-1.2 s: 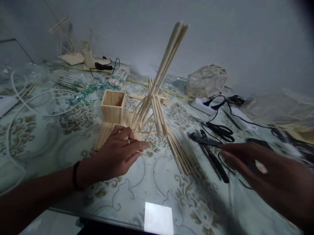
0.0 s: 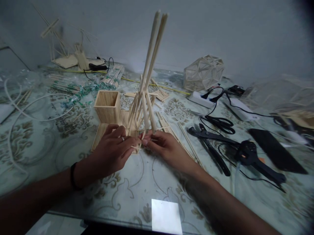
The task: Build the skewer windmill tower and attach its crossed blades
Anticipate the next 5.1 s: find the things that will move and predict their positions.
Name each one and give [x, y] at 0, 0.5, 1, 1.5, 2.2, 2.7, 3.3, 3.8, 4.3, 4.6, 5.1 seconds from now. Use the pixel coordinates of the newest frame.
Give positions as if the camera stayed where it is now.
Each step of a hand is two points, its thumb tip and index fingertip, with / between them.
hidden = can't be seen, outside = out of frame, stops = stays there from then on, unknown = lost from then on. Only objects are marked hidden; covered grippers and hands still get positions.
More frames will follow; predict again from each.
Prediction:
left hand: [132, 144]/[139, 143] [131, 144]/[141, 143] [129, 143]/[139, 144] [131, 144]/[135, 150] [130, 145]/[135, 149] [132, 144]/[137, 148] [134, 145]/[141, 146] [127, 133]/[124, 139] unknown
right hand: [142, 141]/[139, 141] [142, 141]/[140, 142] [143, 141]/[141, 142] [142, 141]/[141, 143] [143, 141]/[141, 143] [142, 141]/[143, 145] [143, 141]/[144, 145] [143, 141]/[143, 144] [142, 141]/[142, 143] [134, 150]/[137, 148] [134, 148]/[133, 150]

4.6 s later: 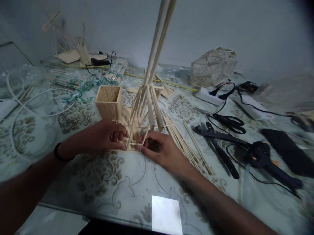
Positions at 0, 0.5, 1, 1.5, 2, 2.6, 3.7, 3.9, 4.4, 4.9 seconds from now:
left hand: [125, 146]/[123, 141] [127, 147]/[126, 150] [128, 148]/[126, 147] [130, 146]/[127, 144] [131, 144]/[125, 144] [130, 144]/[124, 145] [130, 145]/[124, 145] [127, 144]/[124, 144] [120, 128]/[116, 133] [111, 107]/[106, 122]
right hand: [135, 148]/[139, 146] [136, 146]/[135, 148] [136, 145]/[135, 148] [137, 150]/[139, 147] [136, 147]/[138, 148] [139, 150]/[143, 149] [144, 145]/[144, 146] stops

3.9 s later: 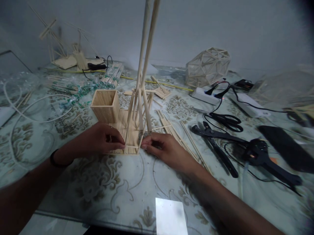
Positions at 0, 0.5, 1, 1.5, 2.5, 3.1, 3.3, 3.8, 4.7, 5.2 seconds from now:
left hand: [124, 147]/[122, 147] [116, 132]/[113, 137] [107, 111]/[102, 126] [96, 134]/[90, 134] [161, 188]/[165, 189] [161, 187]/[163, 190] [162, 186]/[163, 190] [163, 186]/[170, 184] [164, 188]/[171, 188] [149, 176]/[177, 174]
right hand: [142, 146]/[141, 148] [142, 145]/[141, 148] [142, 145]/[141, 148] [178, 142]/[179, 148] [178, 187]/[173, 180] [174, 183]/[173, 184] [175, 181]/[175, 186] [169, 188]/[164, 167] [166, 196]/[161, 191] [170, 186]/[175, 185]

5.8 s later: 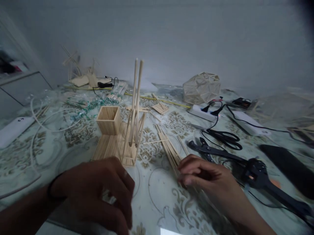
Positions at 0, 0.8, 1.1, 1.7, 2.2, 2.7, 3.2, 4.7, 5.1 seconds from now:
left hand: outside [119, 127]/[119, 112] [127, 112]/[131, 103] [131, 113]/[130, 113] [132, 113]/[133, 113] [134, 113]/[132, 112] [135, 114]/[133, 111] [131, 116]/[129, 109] [132, 112]/[131, 114]
right hand: [178, 179]/[181, 176] [179, 166]/[181, 171] [178, 162]/[188, 170] [157, 106]/[156, 113] [141, 110]/[139, 115] [141, 111]/[138, 111] [141, 112]/[137, 108] [141, 108]/[144, 121] [142, 107]/[136, 105]

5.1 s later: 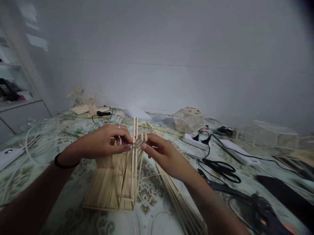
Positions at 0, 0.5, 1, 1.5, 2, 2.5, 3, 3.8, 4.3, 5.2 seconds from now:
left hand: [132, 148]/[131, 149] [133, 148]/[129, 140] [132, 148]/[131, 147] [132, 148]/[131, 148] [132, 148]/[131, 148] [131, 145]/[129, 144] [131, 145]/[134, 144] [134, 145]/[134, 146] [133, 146]/[132, 144] [133, 147]/[131, 145]
right hand: [141, 143]/[135, 140] [139, 143]/[145, 156] [140, 143]/[135, 138] [140, 144]/[137, 144] [140, 144]/[138, 145] [144, 143]/[141, 141] [141, 148]/[138, 142] [140, 147]/[137, 146] [140, 147]/[136, 149] [140, 147]/[138, 128]

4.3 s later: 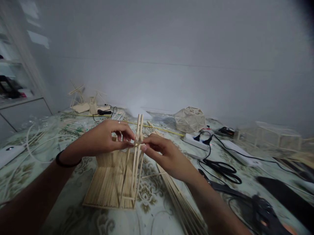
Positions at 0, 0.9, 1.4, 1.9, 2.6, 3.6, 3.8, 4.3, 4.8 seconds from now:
right hand: [141, 146]/[137, 148] [141, 146]/[140, 127] [140, 146]/[142, 150] [140, 146]/[140, 145] [141, 146]/[138, 139] [142, 146]/[137, 135] [141, 146]/[137, 138] [140, 146]/[136, 138] [140, 144]/[139, 146]

